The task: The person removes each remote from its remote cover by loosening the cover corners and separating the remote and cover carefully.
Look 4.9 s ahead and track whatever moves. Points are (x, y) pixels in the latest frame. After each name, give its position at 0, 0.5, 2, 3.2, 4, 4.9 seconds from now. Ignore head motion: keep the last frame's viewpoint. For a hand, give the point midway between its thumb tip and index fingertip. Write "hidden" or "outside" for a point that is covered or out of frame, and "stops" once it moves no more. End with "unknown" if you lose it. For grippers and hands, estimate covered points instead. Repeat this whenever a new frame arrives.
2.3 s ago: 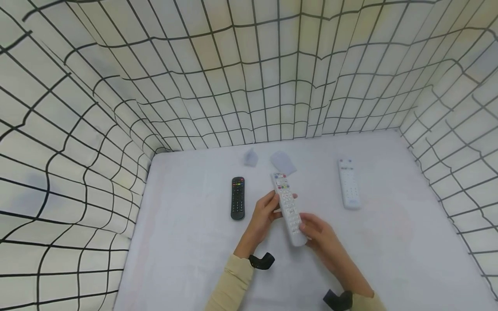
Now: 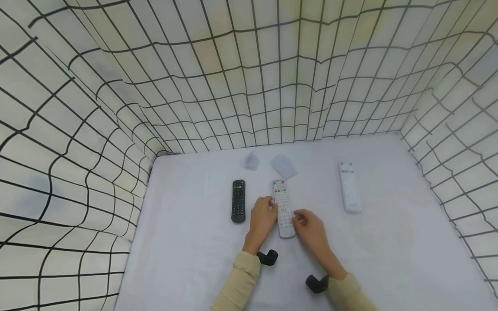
long white remote: (350, 187) (350, 187) (350, 189) (326, 200) (299, 212) (293, 222)
translucent remote cover: (350, 187) (350, 187) (350, 189) (326, 200) (299, 212) (293, 222)
left hand: (265, 199) (293, 190) (329, 194) (316, 188) (287, 198) (286, 218)
right hand: (285, 215) (324, 202) (347, 194) (328, 190) (299, 194) (299, 195)

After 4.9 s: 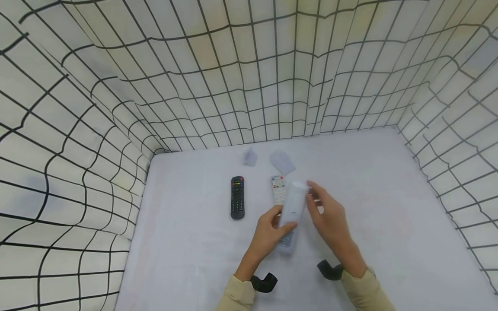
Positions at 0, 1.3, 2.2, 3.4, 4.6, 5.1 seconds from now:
left hand: (285, 213) (286, 219) (285, 222) (278, 213) (271, 202) (270, 203)
right hand: (298, 190) (309, 189) (300, 195) (285, 200) (280, 206) (280, 206)

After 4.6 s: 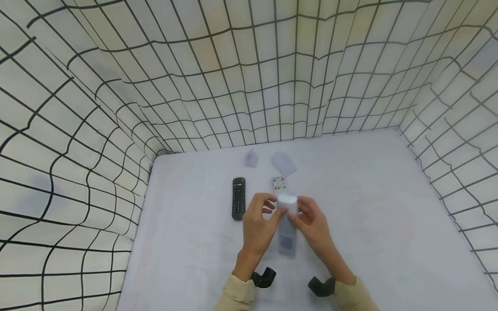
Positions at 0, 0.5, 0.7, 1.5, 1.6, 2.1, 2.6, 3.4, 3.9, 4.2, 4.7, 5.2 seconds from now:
long white remote: (287, 224) (288, 223) (288, 224) (287, 228) (287, 228) (286, 229) (287, 226) (291, 220) (310, 212) (317, 206) stops
translucent remote cover: (287, 224) (288, 223) (288, 224) (287, 228) (287, 228) (286, 229) (287, 226) (291, 220) (310, 212) (317, 206) stops
left hand: (272, 203) (271, 204) (270, 204) (266, 201) (265, 200) (260, 197) (258, 196) (272, 196) (293, 194) (300, 192) (302, 191) (303, 190)
right hand: (281, 207) (281, 207) (280, 207) (277, 209) (277, 209) (276, 211) (280, 212) (286, 208) (306, 203) (313, 202) (318, 194) (319, 195)

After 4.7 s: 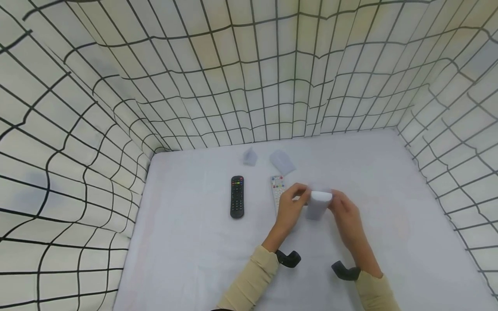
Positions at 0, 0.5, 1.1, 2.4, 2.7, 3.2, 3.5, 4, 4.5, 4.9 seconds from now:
left hand: (301, 190) (302, 188) (301, 193) (298, 200) (297, 202) (296, 206) stops
right hand: (317, 193) (318, 193) (319, 200) (318, 204) (318, 205) (317, 209) (316, 208) (317, 209) (317, 207) (313, 203)

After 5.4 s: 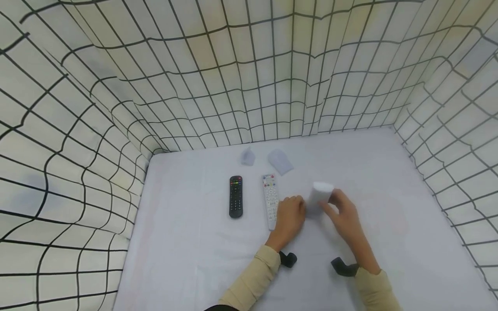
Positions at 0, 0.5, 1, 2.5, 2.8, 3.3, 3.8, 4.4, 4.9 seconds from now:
long white remote: (318, 198) (330, 187) (332, 178) (323, 177) (323, 177) (324, 177) (327, 177) (328, 191) (325, 194)
translucent remote cover: (314, 209) (314, 206) (309, 196) (303, 195) (303, 195) (302, 196) (301, 197) (299, 211) (298, 216)
left hand: (295, 205) (293, 200) (292, 204) (286, 209) (284, 213) (285, 212) (276, 201) (283, 202) (287, 207)
right hand: (312, 196) (325, 180) (331, 170) (323, 163) (324, 162) (324, 162) (324, 166) (321, 183) (316, 180)

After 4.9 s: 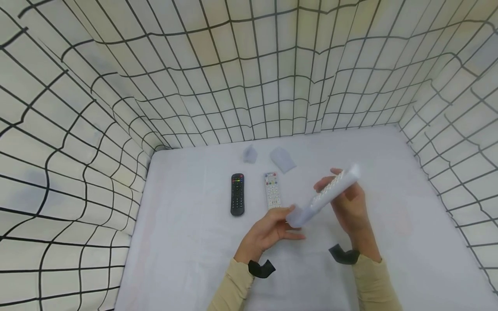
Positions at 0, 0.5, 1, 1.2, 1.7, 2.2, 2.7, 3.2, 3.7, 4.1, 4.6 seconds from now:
long white remote: (328, 194) (312, 192) (297, 201) (292, 206) (282, 211) (281, 213) (281, 215) (285, 216) (286, 213) (283, 214) (281, 213)
translucent remote cover: (300, 216) (282, 202) (268, 193) (266, 192) (266, 187) (265, 186) (264, 187) (268, 187) (269, 182) stops
left hand: (289, 207) (266, 194) (254, 186) (252, 183) (253, 177) (252, 175) (250, 174) (253, 173) (254, 182) (252, 182) (249, 179)
right hand: (319, 179) (317, 184) (305, 200) (298, 207) (283, 222) (278, 224) stops

